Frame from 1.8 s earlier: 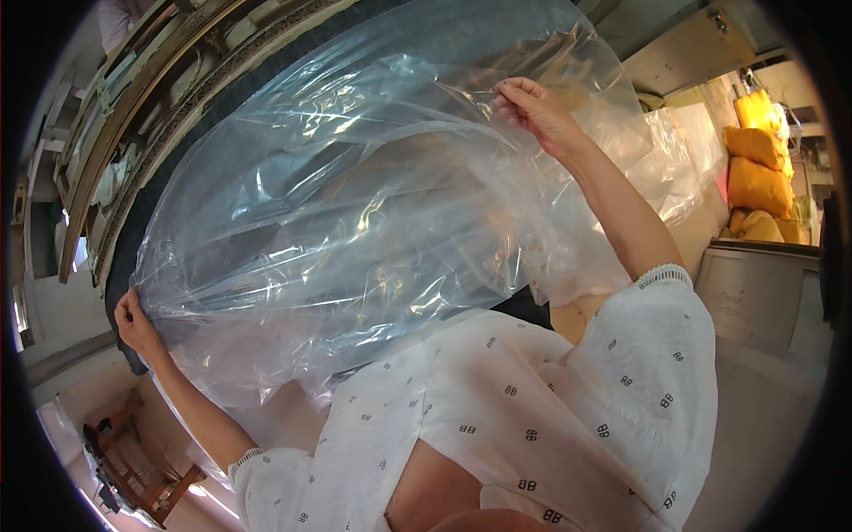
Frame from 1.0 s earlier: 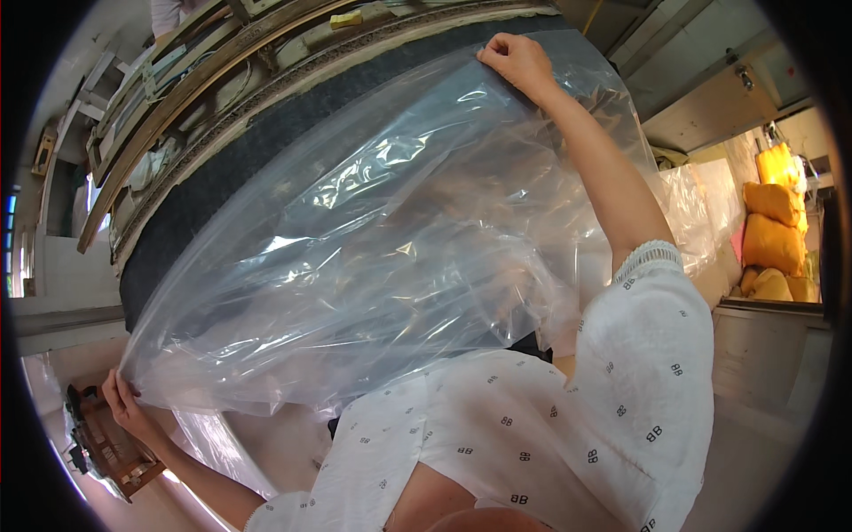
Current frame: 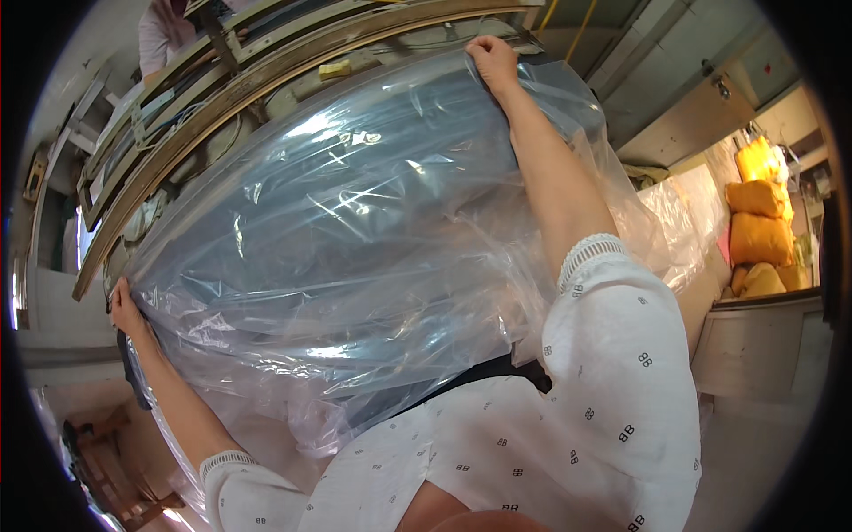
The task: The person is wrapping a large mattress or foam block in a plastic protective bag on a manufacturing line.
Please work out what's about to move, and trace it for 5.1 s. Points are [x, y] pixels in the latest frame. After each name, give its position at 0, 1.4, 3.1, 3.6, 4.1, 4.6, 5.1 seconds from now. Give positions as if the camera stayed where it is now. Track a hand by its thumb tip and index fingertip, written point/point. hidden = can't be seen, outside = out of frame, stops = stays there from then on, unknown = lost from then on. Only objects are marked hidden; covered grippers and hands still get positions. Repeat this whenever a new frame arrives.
large clear plastic sheet: [366, 233] [331, 290] [472, 251] [427, 254] [328, 316] [301, 304] [306, 326]
left hand: [124, 276]/[125, 273] [79, 417]/[78, 410] [328, 138]/[334, 135] [109, 361]/[106, 364] [118, 306]/[116, 305] [119, 296]/[120, 298] [114, 293]/[115, 295]
right hand: [473, 46]/[476, 45] [450, 92]/[453, 94] [545, 125]/[544, 96] [561, 100]/[573, 86] [527, 36]/[533, 30] [251, 403]/[252, 400] [576, 281]/[578, 160]

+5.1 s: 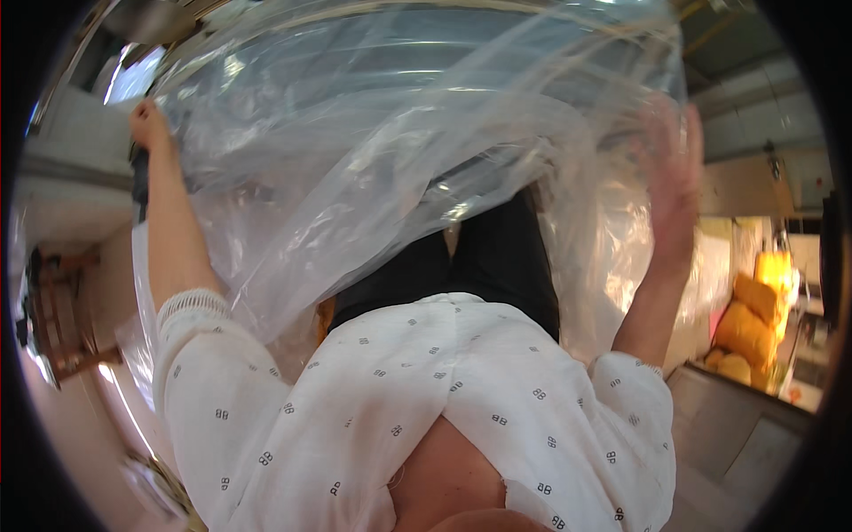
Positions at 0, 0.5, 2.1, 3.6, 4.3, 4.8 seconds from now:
large clear plastic sheet: [386, 153] [548, 196] [522, 141] [402, 201] [386, 146] [380, 129]
left hand: [151, 93]/[150, 98] [184, 70]/[179, 72] [79, 250]/[81, 256] [104, 373]/[100, 366] [176, 76]/[175, 79] [183, 58]/[179, 66]
right hand: [677, 178]/[686, 112] [790, 265]/[794, 263] [710, 151]/[715, 146] [509, 73]/[514, 67] [651, 48]/[654, 48] [639, 35]/[642, 39]

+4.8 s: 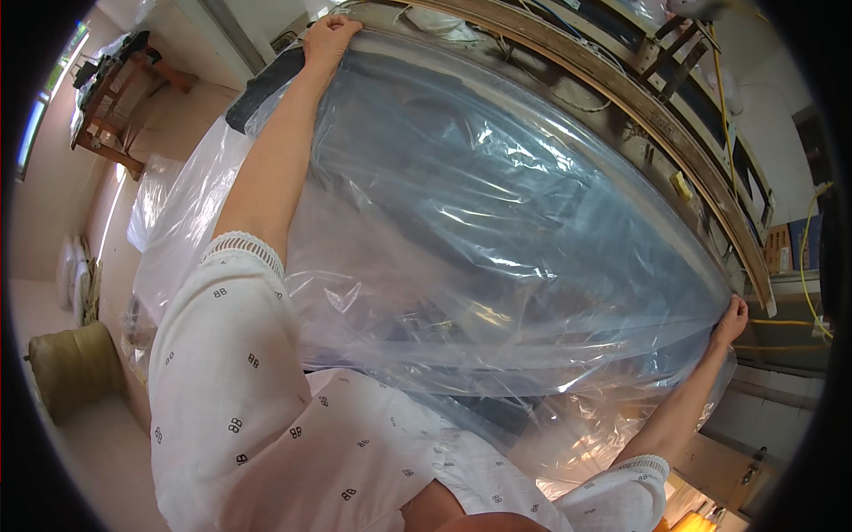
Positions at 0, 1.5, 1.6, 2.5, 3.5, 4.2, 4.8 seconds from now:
large clear plastic sheet: [473, 239] [455, 243] [477, 266] [585, 352] [551, 309] [510, 272] [515, 264]
left hand: [362, 25]/[354, 28] [213, 62]/[228, 58] [183, 62]/[187, 60] [362, 166]/[361, 152] [305, 68]/[307, 77] [378, 39]/[372, 38] [388, 36]/[368, 35]
right hand: [735, 296]/[735, 300] [700, 355]/[711, 348] [674, 340]/[692, 323] [697, 357]/[706, 352] [732, 306]/[737, 298] [724, 281]/[726, 281] [722, 280]/[731, 293]

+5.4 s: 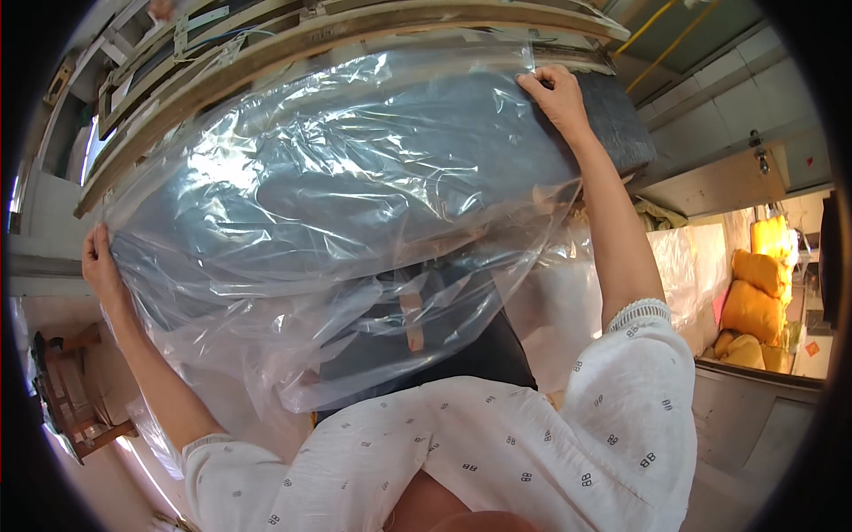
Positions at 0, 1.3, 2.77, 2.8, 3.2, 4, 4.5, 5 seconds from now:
large clear plastic sheet: [346, 219] [307, 325] [442, 279] [450, 273] [428, 200] [425, 209] [435, 180] [429, 178]
large clear plastic sheet: [659, 279] [659, 279] [659, 279] [659, 279] [659, 279] [659, 279] [601, 306] [640, 339]
left hand: [102, 225]/[105, 222] [193, 415]/[106, 472] unknown
right hand: [524, 76]/[532, 78] [581, 335]/[554, 273] [649, 264]/[648, 258] [667, 255]/[667, 251] [670, 106]/[679, 101] [643, 221]/[638, 222] [575, 282]/[578, 294] [644, 341]/[643, 337]

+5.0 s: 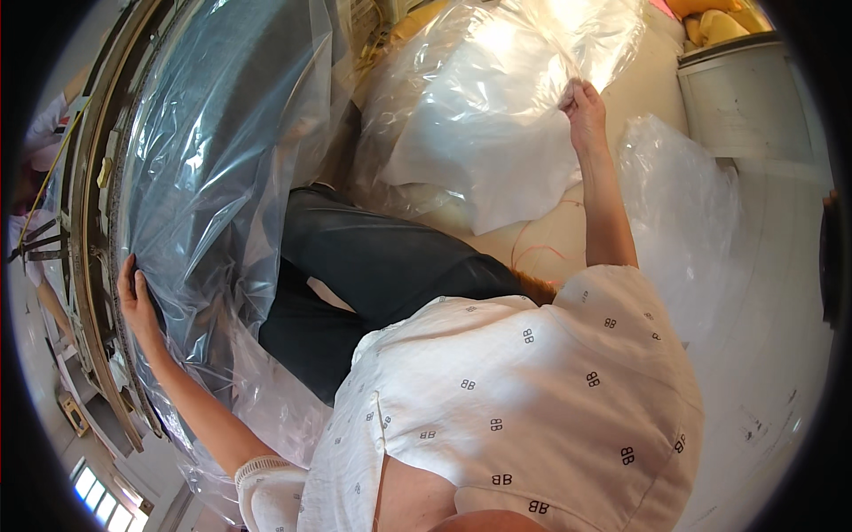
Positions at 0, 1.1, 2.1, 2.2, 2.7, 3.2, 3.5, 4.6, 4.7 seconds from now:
large clear plastic sheet: [220, 199] [196, 289] stops
large clear plastic sheet: [493, 106] outside [248, 460] [246, 454] [242, 412] [225, 452] [251, 463] [250, 451] [250, 448]
right hand: [574, 87]/[570, 85] [344, 353]/[257, 328] [193, 364]/[153, 352] [187, 364]/[149, 347] [185, 358]/[149, 337] [172, 372]/[139, 356] [163, 273]/[175, 265] [148, 230]/[166, 210] [148, 229]/[165, 210]

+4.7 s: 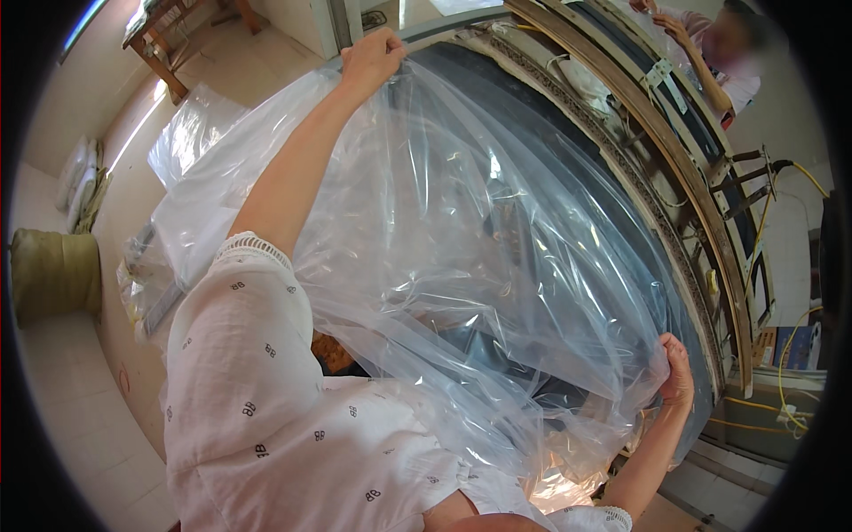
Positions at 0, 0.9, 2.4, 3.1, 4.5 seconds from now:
large clear plastic sheet: [559, 239] [559, 239] [520, 272] [489, 275] [517, 249]
large clear plastic sheet: [439, 279] [482, 346] [525, 365] [520, 376] [529, 294]
left hand: [402, 52]/[396, 48] [413, 33]/[415, 19] [263, 3]/[263, 0] [234, 70]/[236, 69] [462, 24]/[468, 29]
right hand: [672, 345]/[662, 346] [558, 452]/[557, 450] [666, 394]/[676, 385] [703, 379]/[702, 381] [725, 394]/[721, 395]

